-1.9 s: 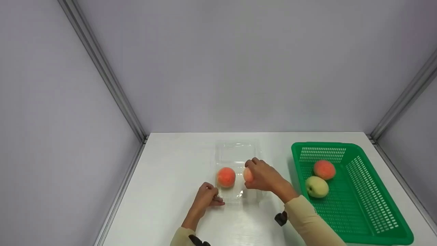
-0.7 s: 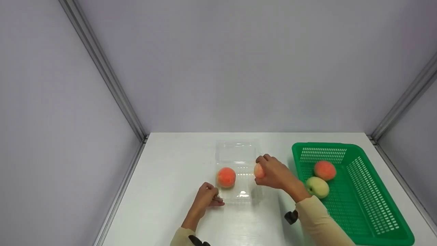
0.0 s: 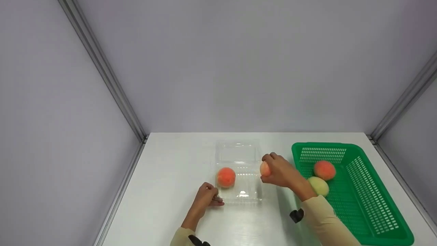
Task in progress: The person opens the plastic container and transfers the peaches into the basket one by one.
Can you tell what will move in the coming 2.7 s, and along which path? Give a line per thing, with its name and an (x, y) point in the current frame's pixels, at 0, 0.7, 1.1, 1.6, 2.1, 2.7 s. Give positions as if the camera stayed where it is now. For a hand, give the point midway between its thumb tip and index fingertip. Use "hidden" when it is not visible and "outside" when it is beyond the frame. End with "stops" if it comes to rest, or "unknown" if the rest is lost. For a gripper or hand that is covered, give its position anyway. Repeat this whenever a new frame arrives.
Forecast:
orange-pink peach: (269, 169) (275, 167) (278, 166) (283, 165) (289, 164) (294, 164)
right hand: (263, 168) (268, 165) (271, 164) (276, 164) (282, 163) (287, 162)

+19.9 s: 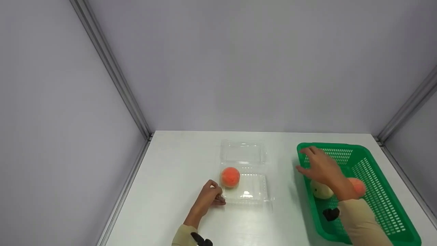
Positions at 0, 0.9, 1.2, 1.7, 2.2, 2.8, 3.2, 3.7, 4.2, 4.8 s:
right hand: (298, 159) (283, 158) (277, 159) (270, 162) (264, 163) (255, 166) (249, 167) (243, 168) (239, 170) (236, 172)

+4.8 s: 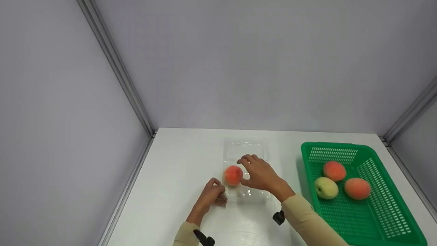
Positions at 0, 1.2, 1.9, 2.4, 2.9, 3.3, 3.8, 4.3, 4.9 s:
right hand: (239, 170) (232, 175) (232, 176) (232, 178) (232, 178) (231, 179) stops

